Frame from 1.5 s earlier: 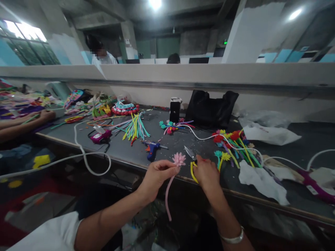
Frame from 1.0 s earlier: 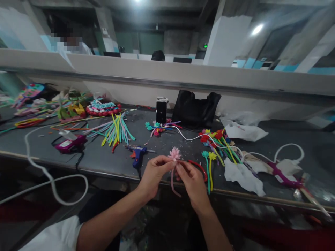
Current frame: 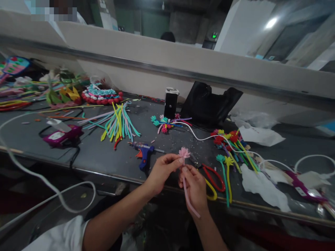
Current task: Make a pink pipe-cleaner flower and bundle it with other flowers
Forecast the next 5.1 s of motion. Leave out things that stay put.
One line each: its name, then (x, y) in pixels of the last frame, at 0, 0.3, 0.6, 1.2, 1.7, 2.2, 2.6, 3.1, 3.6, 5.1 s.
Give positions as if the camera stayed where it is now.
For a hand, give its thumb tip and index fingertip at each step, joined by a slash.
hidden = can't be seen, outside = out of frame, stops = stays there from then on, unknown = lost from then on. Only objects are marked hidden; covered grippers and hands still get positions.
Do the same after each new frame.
pink pipe-cleaner flower: (184, 158) (201, 156) (204, 158) (192, 162) (190, 161) (191, 161) (189, 162) (190, 162) hidden (183, 165)
left hand: (184, 160)/(183, 162) (171, 158)/(164, 168) (172, 157)/(167, 170) (170, 165)/(166, 176) (168, 171)/(166, 178) (170, 171)/(172, 175) (171, 175)/(172, 176) (180, 173)/(179, 172) (178, 175)/(175, 176) (176, 181)/(170, 182)
right hand: (184, 168)/(181, 169) (197, 165)/(194, 166) (200, 167)/(198, 168) (189, 175)/(186, 173) (187, 174)/(183, 172) (188, 174)/(185, 171) (186, 174)/(183, 172) (184, 174)/(184, 171) unknown

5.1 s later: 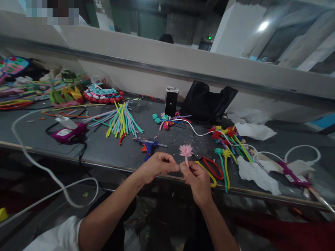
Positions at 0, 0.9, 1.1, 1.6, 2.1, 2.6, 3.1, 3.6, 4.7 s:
pink pipe-cleaner flower: (186, 155) (183, 156) (180, 155) (182, 157) (187, 161) (185, 162) (188, 167) (181, 155) (185, 157)
left hand: (181, 168)/(175, 169) (184, 161)/(185, 165) (182, 160)/(180, 160) (184, 162)/(184, 163) (187, 166)/(185, 168) (184, 165)/(182, 166) (184, 169)/(185, 172) (181, 160)/(180, 161) (184, 160)/(182, 164)
right hand: (183, 166)/(181, 168) (182, 166)/(177, 173) (182, 167)/(178, 167) (187, 166)/(189, 161) (189, 165)/(189, 165) (200, 164)/(197, 163) (199, 163)/(197, 165) (199, 172)/(201, 188) (185, 166)/(181, 161)

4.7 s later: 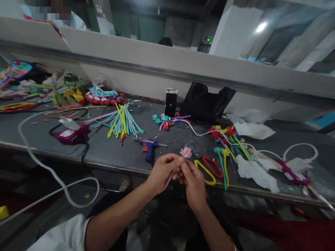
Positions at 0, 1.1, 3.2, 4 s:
pink pipe-cleaner flower: (185, 155) (206, 157) (197, 163) (213, 157)
left hand: (183, 158)/(182, 162) (193, 174)/(189, 178) (204, 198)/(200, 197) (185, 170)/(178, 183)
right hand: (184, 164)/(181, 160) (202, 158)/(199, 159) (195, 169)/(192, 170) (213, 163)/(209, 163)

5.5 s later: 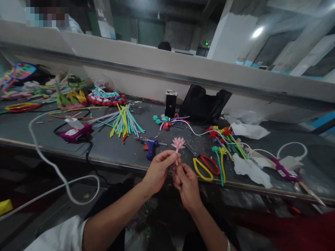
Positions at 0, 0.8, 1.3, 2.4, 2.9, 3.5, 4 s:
pink pipe-cleaner flower: (177, 148) (167, 142) (180, 150) (207, 156) (191, 160) (184, 160) (188, 166)
left hand: (178, 155)/(179, 158) (169, 148)/(169, 151) (179, 156)/(177, 160) (183, 161)/(174, 171) (185, 163)/(186, 165) (180, 161)/(179, 164) (185, 167)/(185, 168)
right hand: (179, 166)/(177, 171) (151, 204)/(153, 209) (186, 164)/(184, 159) (203, 159)/(200, 160) (186, 165)/(184, 165) (191, 166)/(189, 164) (197, 166)/(195, 162)

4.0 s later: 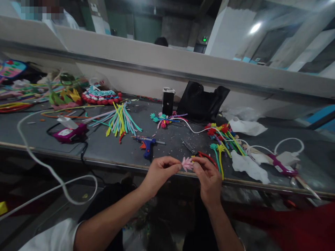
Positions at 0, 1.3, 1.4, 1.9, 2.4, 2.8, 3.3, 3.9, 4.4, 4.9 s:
pink pipe-cleaner flower: (186, 165) (185, 167) (185, 165) (180, 160) (183, 165) (182, 162) (178, 160) (184, 166) (181, 163) (179, 160)
left hand: (183, 166)/(183, 167) (182, 167)/(181, 169) (181, 166)/(181, 167) (175, 161)/(173, 164) (180, 166)/(178, 167) (177, 164)/(176, 166) (175, 163)/(172, 166) (183, 168)/(179, 172) (178, 166)/(176, 170) (176, 166)/(173, 170)
right hand: (195, 164)/(192, 160) (216, 159)/(211, 167) (220, 158)/(217, 171) (207, 159)/(205, 157) (192, 164)/(189, 167) (206, 160)/(206, 167) (204, 161)/(200, 165) (192, 166)/(190, 169) (219, 163)/(212, 168) (225, 161)/(217, 170)

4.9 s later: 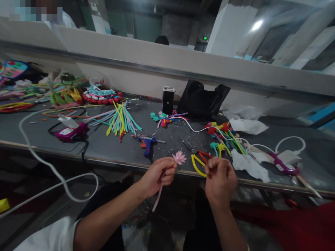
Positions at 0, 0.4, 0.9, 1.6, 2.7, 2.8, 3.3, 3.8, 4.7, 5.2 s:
pink pipe-cleaner flower: (178, 159) (181, 164) (181, 165) (186, 172) (169, 149) (169, 149) (172, 149) (174, 147) (179, 154) (188, 166)
scissors with red and yellow handles: (199, 157) (199, 157) (199, 157) (199, 157) (195, 156) (196, 158) (194, 152) stops
pair of green and yellow pipe-cleaner flowers: (218, 151) (218, 151) (218, 151) (218, 151) (218, 151) (218, 151) (218, 152) (184, 147) (179, 148) (179, 148)
left hand: (175, 165)/(172, 168) (178, 167)/(175, 172) (178, 167)/(175, 170) (182, 172)/(183, 173) (166, 152)/(167, 156) (166, 152)/(170, 157) (172, 154)/(173, 156) (176, 154)/(176, 154) (175, 156)/(177, 157) (184, 167)/(185, 168)
right hand: (224, 160)/(216, 168) (190, 166)/(188, 163) (227, 161)/(220, 173) (196, 171)/(194, 167) (202, 167)/(202, 159) (202, 168)/(202, 158) (218, 159)/(219, 162) (192, 158)/(189, 153) (187, 161)/(187, 155) (196, 172)/(194, 167)

